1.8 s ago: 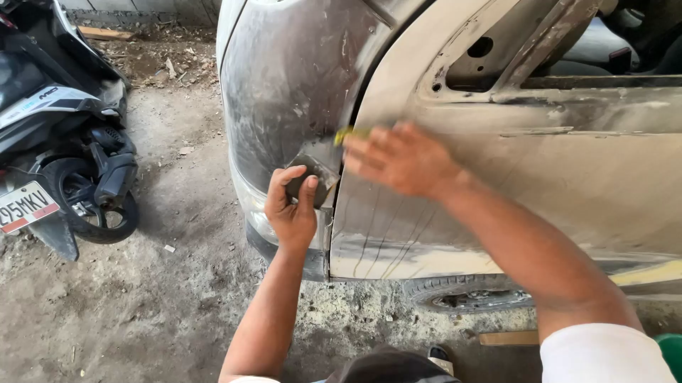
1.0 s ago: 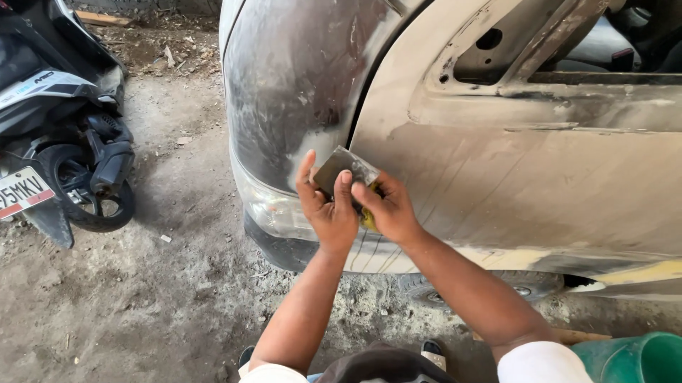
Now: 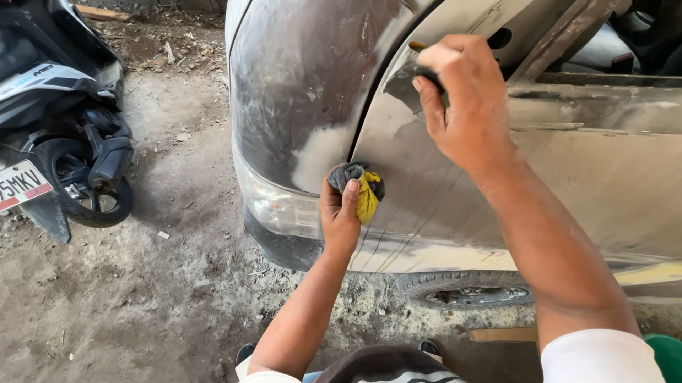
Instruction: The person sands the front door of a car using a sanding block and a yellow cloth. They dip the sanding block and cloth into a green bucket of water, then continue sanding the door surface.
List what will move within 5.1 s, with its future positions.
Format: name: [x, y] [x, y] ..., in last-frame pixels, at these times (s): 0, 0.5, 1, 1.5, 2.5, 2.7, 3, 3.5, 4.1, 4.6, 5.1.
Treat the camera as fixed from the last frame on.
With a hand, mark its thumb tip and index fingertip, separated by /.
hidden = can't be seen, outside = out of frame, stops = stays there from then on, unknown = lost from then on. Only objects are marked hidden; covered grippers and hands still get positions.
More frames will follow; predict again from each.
sandpaper-wrapped sanding block: [413, 77] [416, 72] [418, 67] [410, 59] [362, 162] [399, 106] [401, 104] [389, 137] [397, 118] [397, 141] [389, 173]
yellow and gray cloth: [359, 188] [359, 188] [362, 190] [350, 193] [324, 183] [315, 161] [307, 123] [310, 124] [307, 124] [332, 125] [332, 122]
left hand: [351, 183]/[349, 167] [353, 181]/[348, 166] [358, 185]/[352, 171] [345, 187]/[340, 175] [316, 179]/[313, 170] [308, 161]/[293, 145] [317, 127]/[282, 110] [323, 129]/[289, 110] [321, 129]/[287, 111] [350, 131]/[315, 111] [350, 130]/[315, 108]
right hand: [419, 79]/[423, 59] [403, 104]/[418, 63] [423, 95]/[408, 59] [413, 78]/[405, 46] [376, 165]/[360, 154] [390, 115]/[392, 95] [385, 125]/[392, 94] [388, 144]/[384, 129] [389, 132]/[389, 111] [389, 146]/[392, 132] [398, 181]/[385, 170]

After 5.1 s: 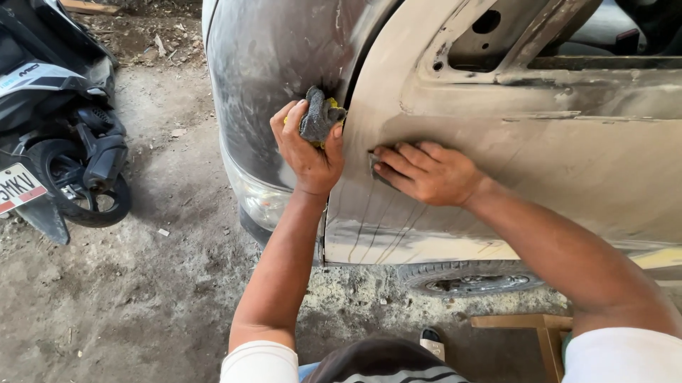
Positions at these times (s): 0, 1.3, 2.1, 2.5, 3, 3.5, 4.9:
sandpaper-wrapped sanding block: [383, 166] [416, 89] [429, 55] [430, 49] [383, 127] [418, 34] [366, 150]
yellow and gray cloth: [320, 116] [323, 115] [324, 114] [323, 117] [321, 115] [322, 116] [308, 79]
left hand: [339, 123]/[301, 101] [341, 120]/[306, 100] [340, 121]/[305, 100] [341, 123]/[305, 102] [339, 123]/[304, 102] [340, 123]/[303, 103] [332, 89]/[286, 61]
right hand: [392, 173]/[379, 163] [406, 119]/[394, 103] [416, 82]/[414, 55] [413, 70]/[418, 40] [389, 119]/[376, 108] [405, 63]/[412, 27] [374, 154]/[365, 138]

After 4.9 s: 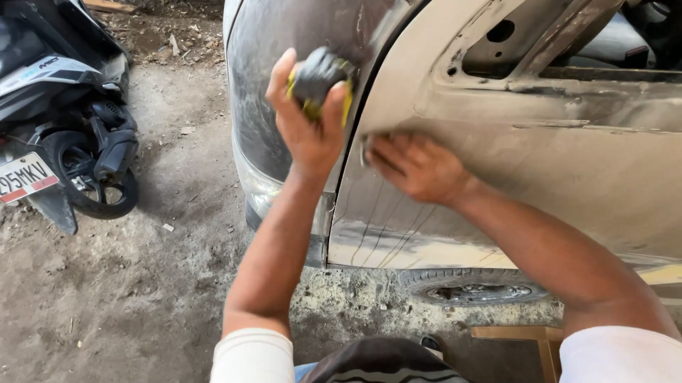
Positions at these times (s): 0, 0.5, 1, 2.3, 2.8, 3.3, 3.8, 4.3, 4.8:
sandpaper-wrapped sanding block: [374, 152] [394, 166] [392, 166] [364, 163] [375, 148] [379, 155] stops
yellow and gray cloth: [322, 80] [399, 125] hidden [385, 238] [364, 178] [371, 190] stops
left hand: [345, 90]/[302, 61] [390, 139]/[406, 120] unknown
right hand: [382, 156]/[373, 140] [404, 176]/[394, 163] [412, 174]/[398, 167] [382, 171]/[367, 154] [385, 162]/[384, 144] [386, 176]/[381, 159] [398, 172]/[396, 131] [393, 167]/[392, 151] [400, 186]/[391, 165]

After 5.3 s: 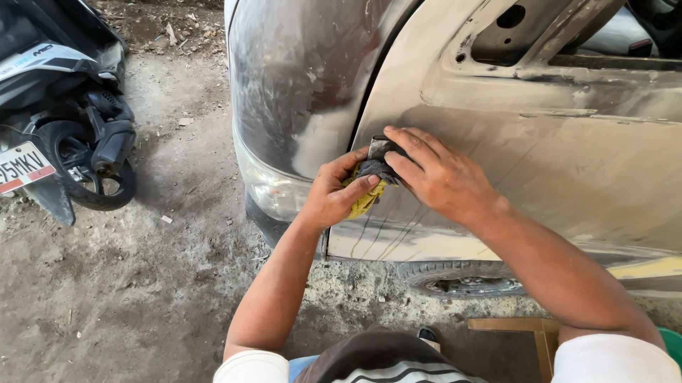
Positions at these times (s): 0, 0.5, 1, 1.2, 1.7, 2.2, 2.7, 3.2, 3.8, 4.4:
sandpaper-wrapped sanding block: [385, 149] [393, 110] [395, 99] [400, 103] [406, 94] [371, 139] [374, 126] [371, 124] [380, 106] [391, 98]
yellow and gray cloth: [370, 184] [378, 193] [382, 213] [386, 224] [394, 237] [391, 198] stops
left hand: [374, 180]/[378, 153] [379, 192]/[378, 182] [377, 221]/[377, 214] [384, 231]/[382, 220] [392, 246]/[389, 232] [385, 208]/[382, 194] stops
right hand: [402, 173]/[394, 154] [418, 123]/[399, 110] [388, 128]/[400, 98] [390, 119]/[391, 103] [388, 131]/[378, 118] [371, 139]/[364, 121] [372, 145]/[361, 128] [375, 131]/[365, 115] [373, 130]/[361, 118] [385, 131]/[373, 118]

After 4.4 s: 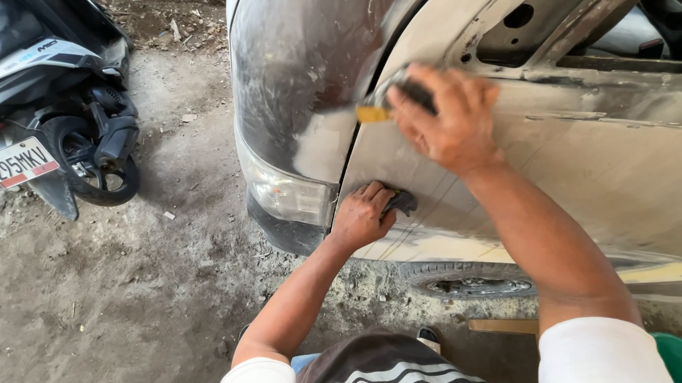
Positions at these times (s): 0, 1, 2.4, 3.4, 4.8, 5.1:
sandpaper-wrapped sanding block: [399, 96] [404, 62] [395, 99] [388, 140] [385, 121] [417, 31]
right hand: [393, 128]/[381, 116] [394, 96]/[400, 79] [386, 118]/[385, 99] [407, 127]/[389, 119] [393, 114]/[388, 97] [409, 84]/[397, 65]

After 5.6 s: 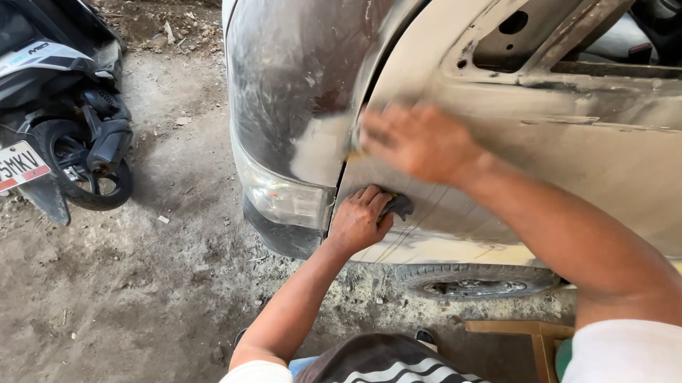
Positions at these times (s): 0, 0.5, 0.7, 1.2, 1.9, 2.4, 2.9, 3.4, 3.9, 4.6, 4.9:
sandpaper-wrapped sanding block: [369, 138] [382, 152] [398, 142] [378, 148] [366, 168] [410, 38] [422, 16] [400, 100] [386, 155] [404, 169] [412, 164]
yellow and gray cloth: [395, 205] [395, 207] [396, 205] [395, 207] [397, 204] [396, 203] [396, 204] [411, 140] [397, 150] [385, 159] [357, 181]
left hand: [389, 215]/[387, 199] [389, 215]/[386, 199] [389, 215]/[387, 198] [390, 215]/[387, 199] [390, 214]/[387, 199] [389, 214]/[388, 198] [389, 214]/[387, 199] [394, 139]/[405, 110] unknown
right hand: [392, 122]/[373, 115] [403, 144]/[386, 139] [416, 137]/[403, 127] [399, 155]/[379, 148] [381, 156]/[366, 150] [426, 72]/[427, 44] [443, 36]/[454, 12] [396, 157]/[383, 145] [395, 166]/[387, 155] [402, 176]/[399, 151] [414, 176]/[422, 157]

